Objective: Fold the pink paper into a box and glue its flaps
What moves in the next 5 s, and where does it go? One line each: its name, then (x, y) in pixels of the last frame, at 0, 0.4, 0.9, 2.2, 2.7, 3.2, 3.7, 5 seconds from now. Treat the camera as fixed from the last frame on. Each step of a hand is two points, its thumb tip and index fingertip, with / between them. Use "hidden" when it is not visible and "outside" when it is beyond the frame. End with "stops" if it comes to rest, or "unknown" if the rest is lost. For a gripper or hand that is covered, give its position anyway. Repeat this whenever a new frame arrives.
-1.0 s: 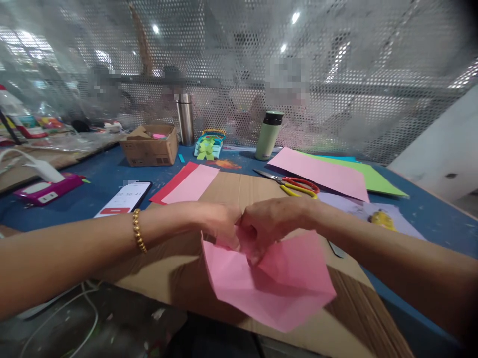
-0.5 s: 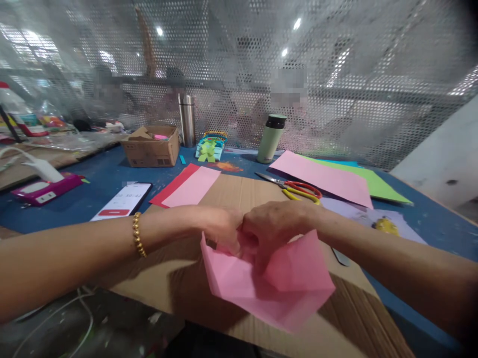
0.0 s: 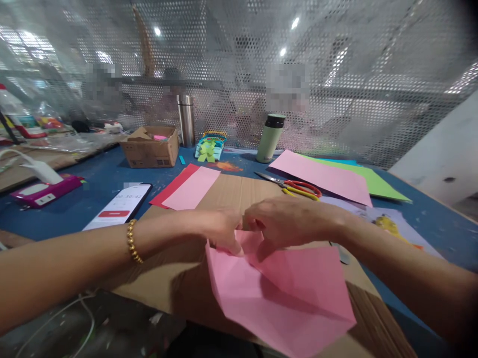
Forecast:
creased pink paper sheet: (276, 290) (261, 289) (271, 294) (274, 291) (281, 298) (274, 296) (281, 305) (278, 307)
left hand: (240, 255)/(240, 249) (239, 256)/(233, 247) (237, 255)/(230, 251) unknown
right hand: (255, 262)/(252, 236) (253, 261)/(245, 236) (254, 258)/(247, 250) (252, 260)/(228, 245) (245, 256)/(229, 245) (250, 257)/(234, 247) (246, 255)/(250, 254) (247, 261)/(243, 273)

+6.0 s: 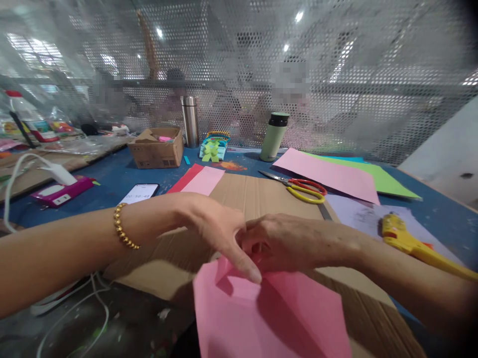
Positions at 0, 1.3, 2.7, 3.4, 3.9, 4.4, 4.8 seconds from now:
creased pink paper sheet: (267, 312) (241, 327) (274, 270) (273, 264) (274, 264) (280, 275) (281, 283)
left hand: (254, 279)/(240, 263) (234, 267)/(234, 260) (270, 228)/(260, 232) (259, 224)/(245, 229) (257, 222)/(248, 231) (264, 229)/(249, 234) (262, 235)/(245, 234)
right hand: (258, 270)/(244, 266) (269, 250)/(256, 241) (283, 228)/(283, 237) (302, 237)/(283, 234) (300, 233)/(283, 233) (286, 230)/(281, 233) (285, 230)/(298, 240)

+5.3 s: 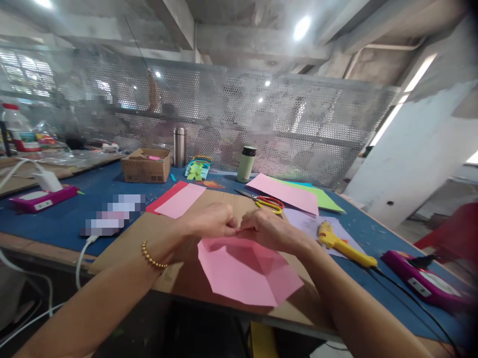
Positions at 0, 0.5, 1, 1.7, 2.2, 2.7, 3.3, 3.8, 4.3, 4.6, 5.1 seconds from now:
creased pink paper sheet: (246, 270) (243, 270) (250, 269) (252, 268) (253, 272) (258, 276) (257, 275) (262, 281) (255, 283) (246, 273) (248, 275)
left hand: (235, 233)/(221, 234) (226, 232)/(216, 232) (224, 229)/(224, 234) (226, 228)/(220, 235) (224, 231)/(217, 236) (230, 237)/(220, 240) (228, 234)/(216, 232) (230, 236)/(219, 235) (230, 236)/(221, 239) (224, 231)/(215, 227) (230, 240)/(218, 233)

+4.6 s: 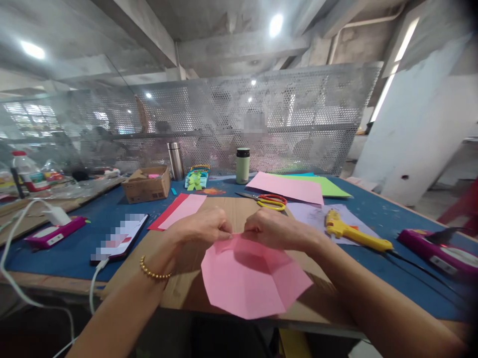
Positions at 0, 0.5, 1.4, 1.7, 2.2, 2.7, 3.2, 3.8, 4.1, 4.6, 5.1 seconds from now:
creased pink paper sheet: (252, 277) (254, 280) (248, 283) (256, 291) (261, 282) (257, 283) (254, 287) (256, 295) (255, 290) (244, 299) (240, 237)
left hand: (225, 238)/(214, 235) (231, 246)/(218, 241) (232, 247)/(219, 242) (234, 251)/(222, 249) (224, 243)/(223, 251) (223, 247)/(212, 249) (229, 249)/(215, 246) (232, 247)/(221, 248) (223, 249)/(213, 247) (234, 253)/(220, 250) (228, 222)/(215, 222)
right hand: (252, 234)/(255, 243) (250, 237)/(253, 245) (249, 246)/(256, 250) (245, 250)/(249, 257) (250, 243)/(260, 250) (251, 240)/(254, 249) (251, 243)/(255, 252) (252, 249)/(265, 252) (253, 244)/(264, 250) (245, 251)/(256, 257) (252, 193)/(248, 208)

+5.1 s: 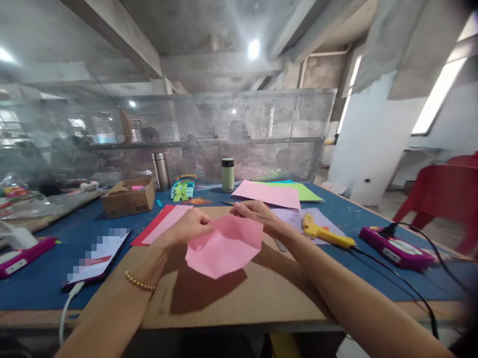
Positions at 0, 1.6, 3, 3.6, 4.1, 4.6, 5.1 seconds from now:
creased pink paper sheet: (225, 245) (212, 244) (211, 270) (206, 276) (203, 275) (199, 274) (200, 272)
left hand: (213, 230)/(200, 232) (208, 216)/(202, 226) (222, 219)/(208, 232) (226, 226)/(219, 240) (227, 227)/(209, 240) (224, 227)/(205, 237) (221, 226)/(211, 238)
right hand: (235, 201)/(232, 215) (236, 210)/(239, 227) (226, 227)/(227, 224) (225, 225)/(227, 228) (225, 222)/(230, 227) (226, 227)/(231, 230) (228, 230)/(230, 231)

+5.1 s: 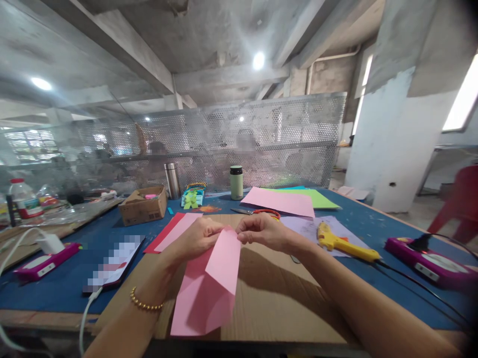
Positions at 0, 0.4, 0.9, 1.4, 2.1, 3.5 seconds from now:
creased pink paper sheet: (209, 283) (208, 286) (209, 284) (210, 287) (208, 293) (200, 292)
left hand: (229, 235)/(220, 248) (231, 237)/(219, 249) (230, 234)/(218, 247) (230, 237)/(218, 250) (235, 243)/(216, 253) (231, 248)/(213, 253)

